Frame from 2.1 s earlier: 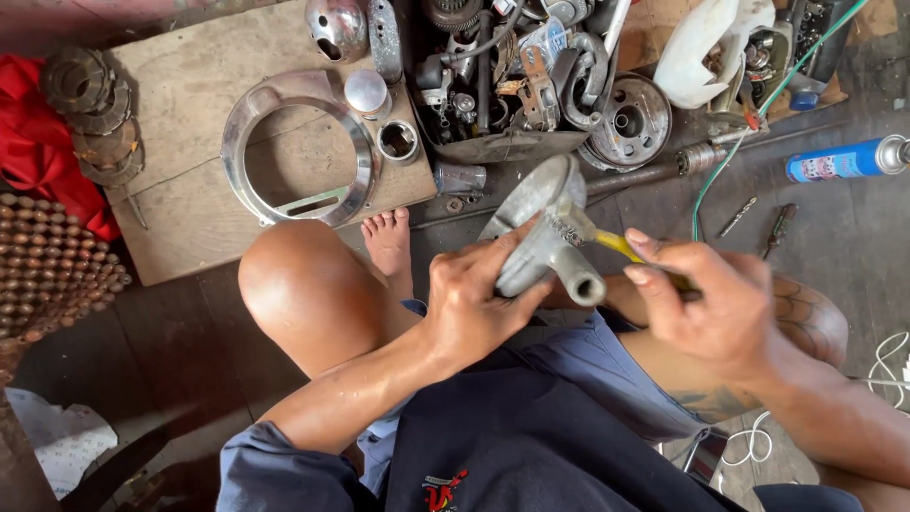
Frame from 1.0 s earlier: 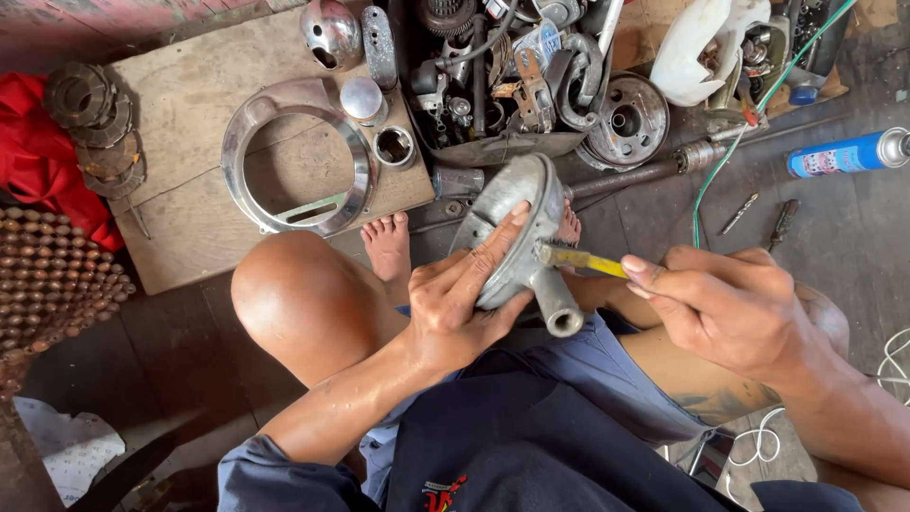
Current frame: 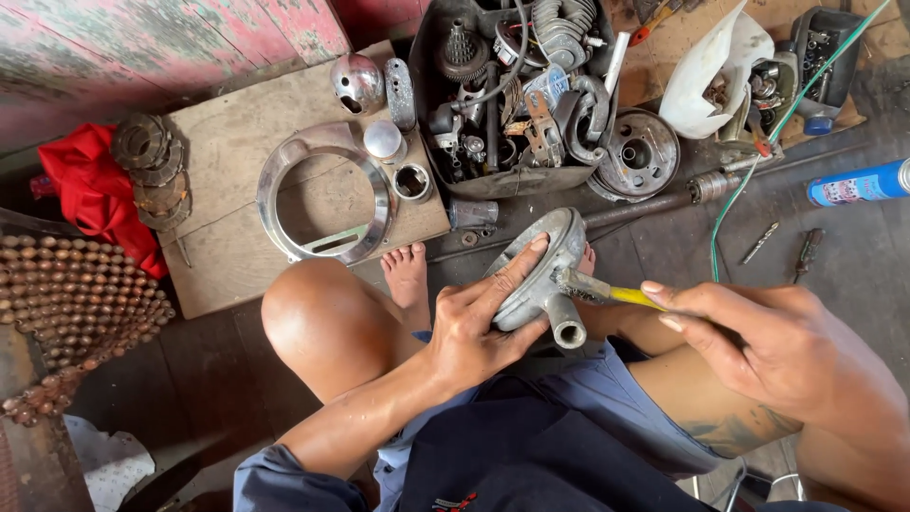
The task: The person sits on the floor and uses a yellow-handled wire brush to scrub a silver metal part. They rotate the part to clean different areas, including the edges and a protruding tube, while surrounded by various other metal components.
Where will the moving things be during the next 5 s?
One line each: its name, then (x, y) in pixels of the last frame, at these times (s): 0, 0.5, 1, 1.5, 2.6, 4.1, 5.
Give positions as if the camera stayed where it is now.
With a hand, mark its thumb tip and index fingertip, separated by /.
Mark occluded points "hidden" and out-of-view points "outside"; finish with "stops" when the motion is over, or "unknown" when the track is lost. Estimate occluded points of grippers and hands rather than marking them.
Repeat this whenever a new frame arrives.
yellow-handled wire brush: (634, 296) (614, 280) (620, 279) (648, 282) (623, 303) (612, 310) (625, 317)
left hand: (551, 309)/(530, 249) (548, 295)/(523, 234) (551, 302)/(521, 242) (548, 300)/(526, 241) (539, 313)/(516, 258) (543, 321)/(523, 264) (538, 322)/(514, 263)
right hand: (680, 324)/(656, 296) (637, 311)/(643, 295) (638, 308)/(643, 295) (689, 305)/(683, 289) (657, 321)/(650, 307) (643, 323)/(635, 318) (663, 314)/(642, 318)

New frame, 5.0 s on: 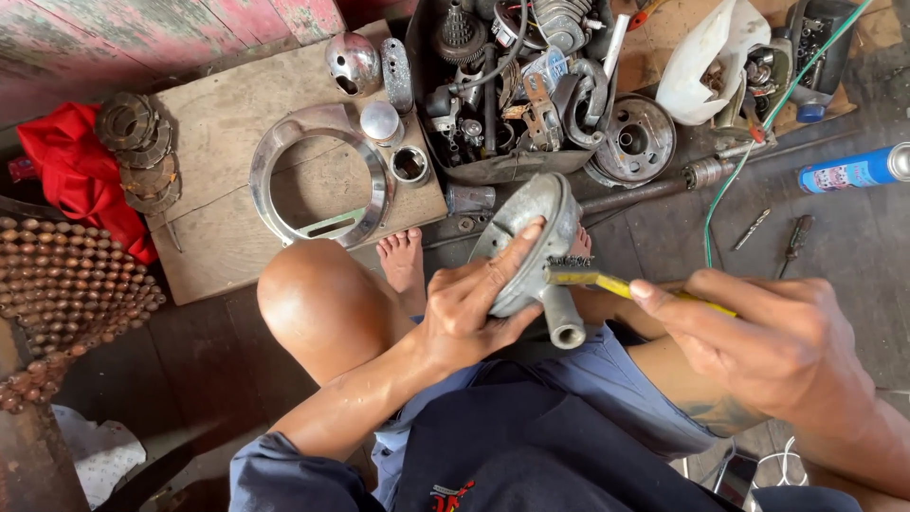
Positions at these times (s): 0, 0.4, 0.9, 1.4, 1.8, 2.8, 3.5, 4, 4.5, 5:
yellow-handled wire brush: (628, 289) (629, 271) (641, 277) (643, 272) (628, 265) (630, 277) (653, 286) (621, 273) (636, 270) (639, 264)
right hand: (667, 286)/(646, 289) (674, 284)/(652, 269) (686, 285)/(676, 280) (675, 288)/(671, 273) (654, 285)/(655, 265) (640, 298)/(650, 275) (673, 292)/(690, 283) (643, 295)/(644, 283) (693, 270)/(665, 274) (668, 286)/(665, 268)

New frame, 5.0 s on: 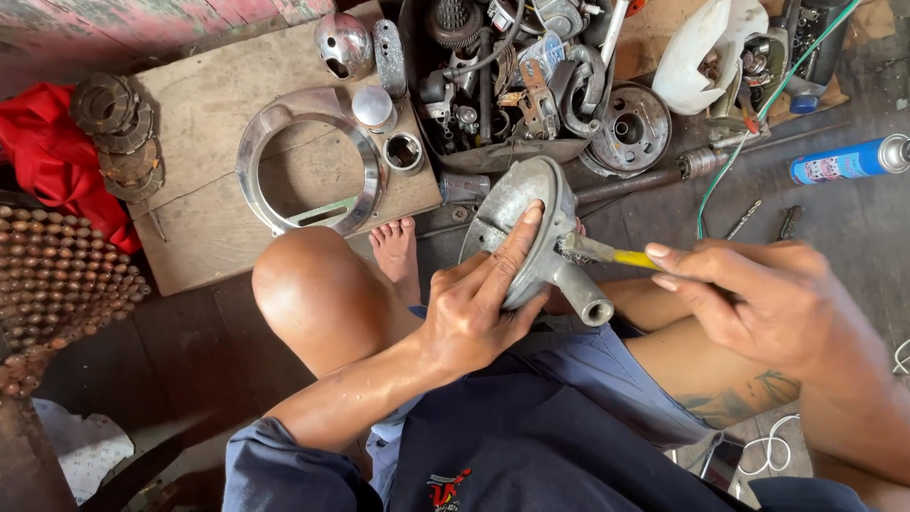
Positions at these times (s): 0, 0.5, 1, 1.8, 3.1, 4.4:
right hand: (666, 281)/(663, 263) (660, 271)/(670, 257) (647, 272)/(667, 254) (665, 272)/(670, 263) (667, 252)/(667, 255) (667, 261)/(665, 268)

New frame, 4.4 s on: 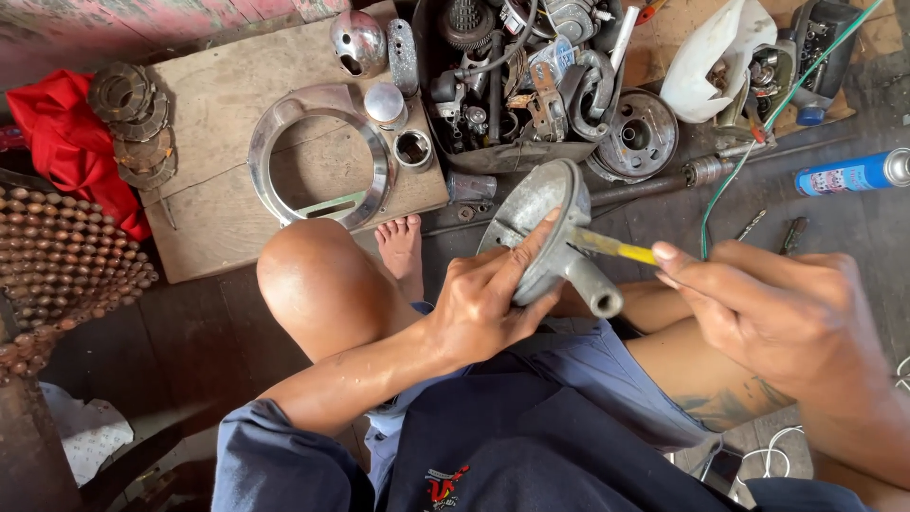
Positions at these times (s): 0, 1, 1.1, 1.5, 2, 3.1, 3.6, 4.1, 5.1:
silver metal housing with protruding tube: (543, 235) (548, 267) (547, 271) (547, 284) (538, 277) (541, 268) (580, 299) (561, 244) (528, 220)
yellow-handled wire brush: (640, 255) (669, 251) (666, 251) (655, 270) (670, 271) (636, 272) (659, 240) (643, 220) (633, 223)
left hand: (556, 278)/(539, 220) (550, 298)/(533, 267) (550, 306)/(533, 272) (548, 318)/(541, 286) (537, 315)/(512, 291) (539, 316)/(536, 260) (566, 340)/(571, 261) (561, 263)/(548, 205) (549, 239)/(515, 190)
right hand: (673, 258)/(671, 264) (694, 259)/(701, 246) (685, 257)/(698, 256) (680, 285)/(681, 271) (700, 288)/(683, 265) (660, 296)/(656, 285) (631, 307)/(630, 223) (645, 256)/(654, 185) (642, 249)/(645, 235)

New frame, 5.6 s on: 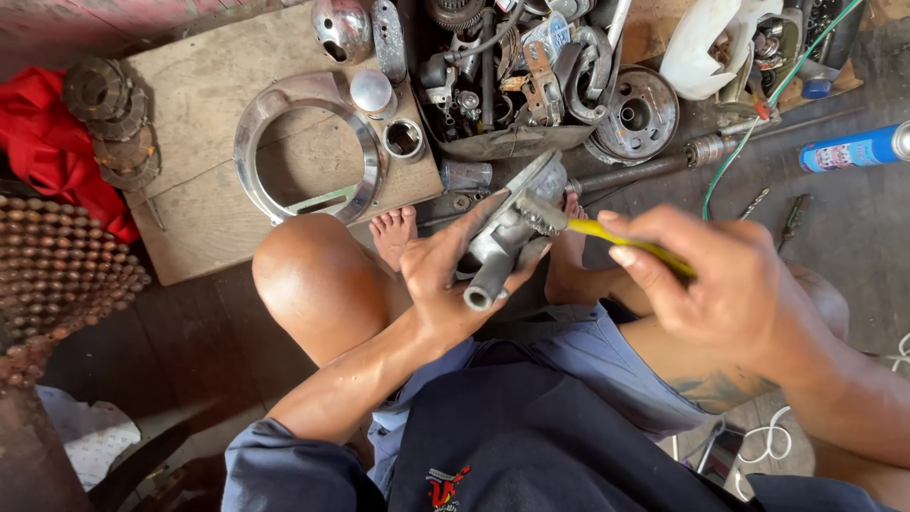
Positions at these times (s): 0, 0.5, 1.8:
left hand: (543, 250)/(498, 202) (557, 266)/(504, 212) (554, 241)/(499, 189)
right hand: (631, 259)/(619, 242) (650, 266)/(645, 258) (622, 255)/(614, 240)

